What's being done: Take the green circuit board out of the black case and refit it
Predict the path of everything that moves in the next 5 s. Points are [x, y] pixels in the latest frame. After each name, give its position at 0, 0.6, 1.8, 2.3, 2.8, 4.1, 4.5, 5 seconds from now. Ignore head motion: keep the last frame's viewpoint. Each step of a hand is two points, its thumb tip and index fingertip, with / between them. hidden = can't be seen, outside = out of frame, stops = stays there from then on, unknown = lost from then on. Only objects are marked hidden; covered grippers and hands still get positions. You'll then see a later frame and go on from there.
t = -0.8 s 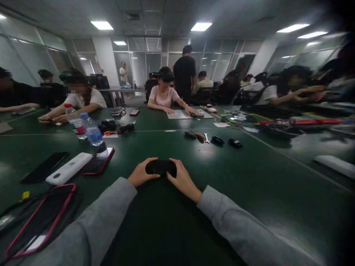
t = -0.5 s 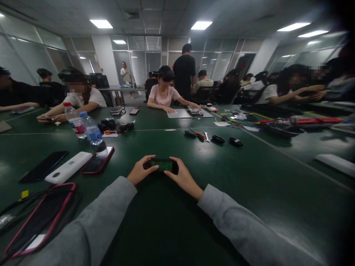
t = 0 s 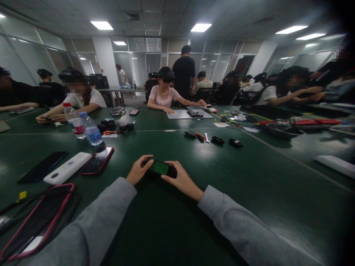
black plastic case: [164, 168] [164, 166] [162, 164] [163, 164] [162, 168] [171, 161] [170, 161] [173, 160]
left hand: [152, 161]/[153, 156] [154, 166]/[154, 157] [150, 163]/[150, 164] [151, 164]/[151, 165] [151, 165]/[153, 165] [149, 161]/[148, 160] [159, 178]/[152, 153] [158, 172]/[150, 150]
right hand: [165, 177]/[166, 163] [167, 177]/[168, 163] [166, 174]/[166, 159] [166, 175]/[165, 161] [164, 182]/[162, 162] [171, 170]/[172, 156] [176, 164]/[174, 156] [183, 160]/[184, 153]

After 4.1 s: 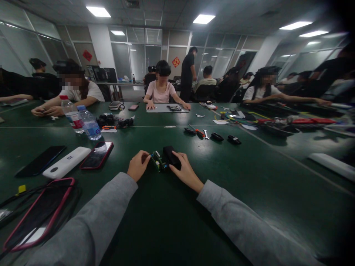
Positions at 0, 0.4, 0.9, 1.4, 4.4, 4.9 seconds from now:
left hand: [150, 157]/[149, 156] [160, 173]/[153, 149] [159, 168]/[152, 146] [167, 174]/[159, 150] [160, 166]/[160, 152] [160, 167]/[161, 153]
right hand: [172, 166]/[173, 152] [177, 159]/[175, 152] [184, 155]/[184, 149] [167, 178]/[163, 157] unknown

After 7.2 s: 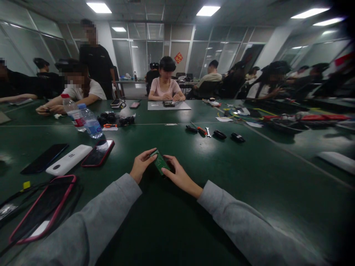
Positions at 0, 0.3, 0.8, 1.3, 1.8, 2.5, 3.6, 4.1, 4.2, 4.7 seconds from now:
black plastic case: [161, 163] [162, 163] [173, 158] [165, 158] [165, 158] [164, 159] [163, 157] [166, 156] [168, 155] [171, 155]
green circuit board: [160, 163] [161, 163] [166, 156] hidden hidden [159, 165] [159, 163] [160, 162] [161, 161] [160, 159]
left hand: [155, 157]/[155, 149] [156, 157]/[156, 150] [154, 154]/[154, 149] [162, 160]/[162, 154] [156, 155]/[161, 155] stops
right hand: [164, 170]/[164, 157] [164, 173]/[165, 154] [171, 165]/[174, 147] [168, 168]/[167, 151] [167, 168]/[168, 150] [163, 173]/[167, 151] [173, 161]/[170, 149] [175, 159]/[172, 149] [176, 158]/[173, 148] [181, 153]/[176, 150]

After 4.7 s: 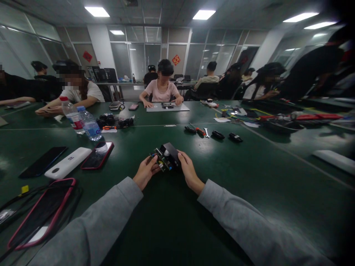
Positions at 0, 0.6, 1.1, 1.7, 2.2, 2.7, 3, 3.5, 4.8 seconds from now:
left hand: [157, 157]/[158, 155] [156, 156]/[157, 155] [155, 156]/[158, 155] [155, 156]/[158, 155] [155, 155]/[158, 154] [155, 157]/[157, 154] [158, 159]/[158, 157] [157, 160]/[162, 158] [162, 170]/[164, 162]
right hand: [180, 154]/[175, 151] [175, 158]/[172, 151] [179, 153]/[176, 151] [179, 154]/[174, 153] [177, 155]/[172, 154] [166, 174]/[163, 158] [160, 179]/[156, 162] [168, 173]/[168, 155] [162, 177]/[162, 160]

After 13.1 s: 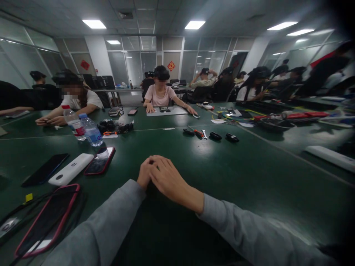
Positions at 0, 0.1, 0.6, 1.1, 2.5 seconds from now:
black plastic case: hidden hidden [164, 170] [168, 166] [165, 161]
right hand: [152, 178]/[145, 169] [160, 170]/[157, 159] [162, 180]/[164, 159] [170, 172]/[167, 158] [166, 174]/[169, 152]

